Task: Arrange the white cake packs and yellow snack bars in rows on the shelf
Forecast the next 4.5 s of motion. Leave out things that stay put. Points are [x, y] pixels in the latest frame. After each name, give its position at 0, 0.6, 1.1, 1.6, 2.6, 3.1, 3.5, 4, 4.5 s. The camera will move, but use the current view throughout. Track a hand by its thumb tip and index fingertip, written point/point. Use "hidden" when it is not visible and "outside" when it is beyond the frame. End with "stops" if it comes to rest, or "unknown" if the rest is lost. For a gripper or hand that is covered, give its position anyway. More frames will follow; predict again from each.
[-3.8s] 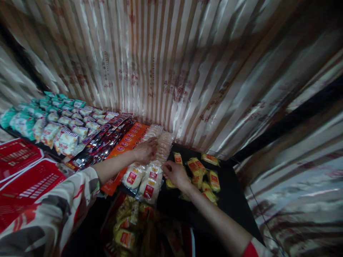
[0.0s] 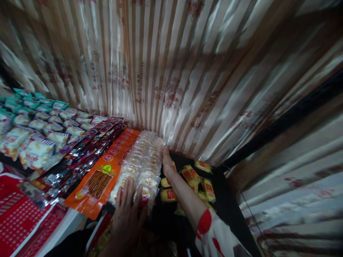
white cake pack with red label: [146, 196] [144, 201] [144, 207] [146, 199] [146, 187] [147, 186] [144, 185] stops
left hand: [142, 204]/[142, 187] [144, 212]/[147, 197] [139, 210]/[142, 192] [149, 212]/[155, 195] [147, 204]/[153, 188] [148, 204]/[151, 186] [148, 203]/[150, 184] stops

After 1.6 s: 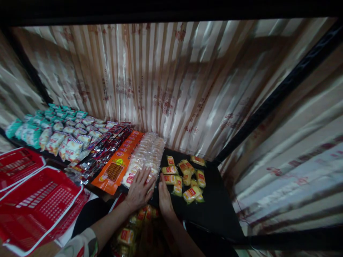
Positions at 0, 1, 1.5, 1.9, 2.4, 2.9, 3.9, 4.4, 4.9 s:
white cake pack with red label: [150, 180] [149, 173] [150, 173] [148, 172] [147, 174] [148, 174] [148, 174] [144, 182] [144, 182]
left hand: [152, 189]/[156, 177] [150, 184]/[154, 172] [151, 184]/[153, 171] [151, 183]/[152, 170] [150, 183]/[151, 169] [150, 183]/[151, 168] [150, 182]/[152, 169] [147, 188]/[152, 178] [163, 229]/[176, 219]

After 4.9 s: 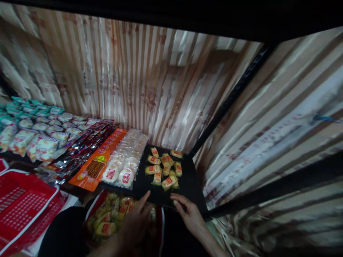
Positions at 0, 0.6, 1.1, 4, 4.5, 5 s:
yellow snack bar: [155, 152] [155, 152] [155, 152] [153, 138] stops
left hand: [142, 214]/[153, 204] outside/[138, 255] outside [155, 145]/[156, 145] [155, 144]/[155, 145] [153, 151]/[153, 149]
right hand: [172, 201]/[169, 199] outside/[145, 255] outside [155, 145]/[154, 145] [154, 144]/[152, 144] [155, 154]/[153, 154]

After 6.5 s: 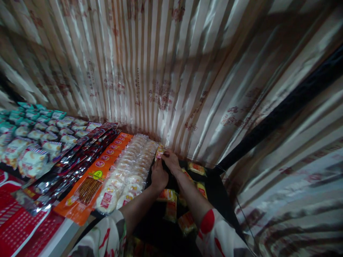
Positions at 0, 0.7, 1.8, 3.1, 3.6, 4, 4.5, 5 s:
yellow snack bar: [167, 195] [167, 195] [166, 178] [156, 160] [157, 165] stops
yellow snack bar: [171, 210] [171, 210] [171, 210] [171, 210] [171, 210] [171, 210] [165, 211] [157, 194]
left hand: [161, 171]/[162, 159] [160, 170]/[162, 159] [161, 193]/[161, 176] [162, 180]/[161, 165] [166, 195]/[167, 188] [169, 217]/[167, 203] [159, 214]/[162, 203] [158, 202]/[156, 187]
right hand: [162, 155]/[163, 151] [164, 156]/[164, 153] [167, 179]/[162, 173] [162, 159]/[161, 160] [170, 171]/[167, 168] [172, 191]/[164, 187] [163, 203]/[159, 198] [160, 191]/[161, 187]

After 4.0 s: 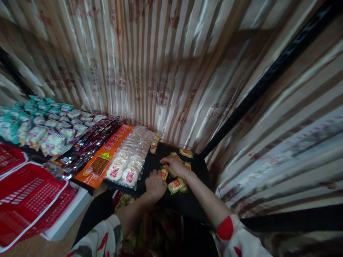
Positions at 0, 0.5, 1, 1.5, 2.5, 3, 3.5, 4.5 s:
yellow snack bar: [164, 174] [159, 175] [154, 165] [153, 148] stops
yellow snack bar: [173, 156] [173, 156] [173, 156] [173, 156] [168, 161] [166, 164] [160, 166] [153, 152]
left hand: [162, 182]/[162, 174] [155, 179]/[157, 173] [155, 174]/[153, 164] [155, 158]/[155, 153] [158, 160]/[157, 156] [162, 174]/[162, 167] unknown
right hand: [165, 166]/[160, 164] [159, 174]/[156, 171] [157, 166]/[157, 164] [156, 153]/[156, 150] [168, 154]/[171, 152] [168, 161]/[166, 156] [161, 166]/[160, 160] [156, 158]/[155, 156]

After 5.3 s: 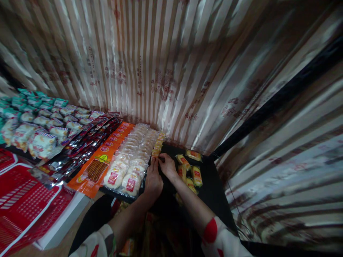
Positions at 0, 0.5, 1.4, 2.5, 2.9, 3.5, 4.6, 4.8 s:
yellow snack bar: [182, 173] [182, 173] [171, 177] [154, 163] [155, 164] [156, 157] stops
yellow snack bar: [180, 198] [180, 198] [180, 198] [180, 198] [180, 198] [159, 177] [156, 165] [155, 163]
left hand: [156, 176]/[158, 160] [163, 184]/[166, 173] [166, 195]/[166, 176] [157, 189]/[159, 173] [156, 193]/[160, 180] [157, 183]/[161, 185] [157, 185]/[157, 169] [155, 184]/[156, 167]
right hand: [159, 159]/[158, 157] [182, 162]/[183, 162] [172, 170]/[171, 163] [157, 162]/[159, 158] [160, 165]/[160, 166] [167, 181]/[169, 183] [159, 163]/[159, 161] [157, 162]/[158, 160]

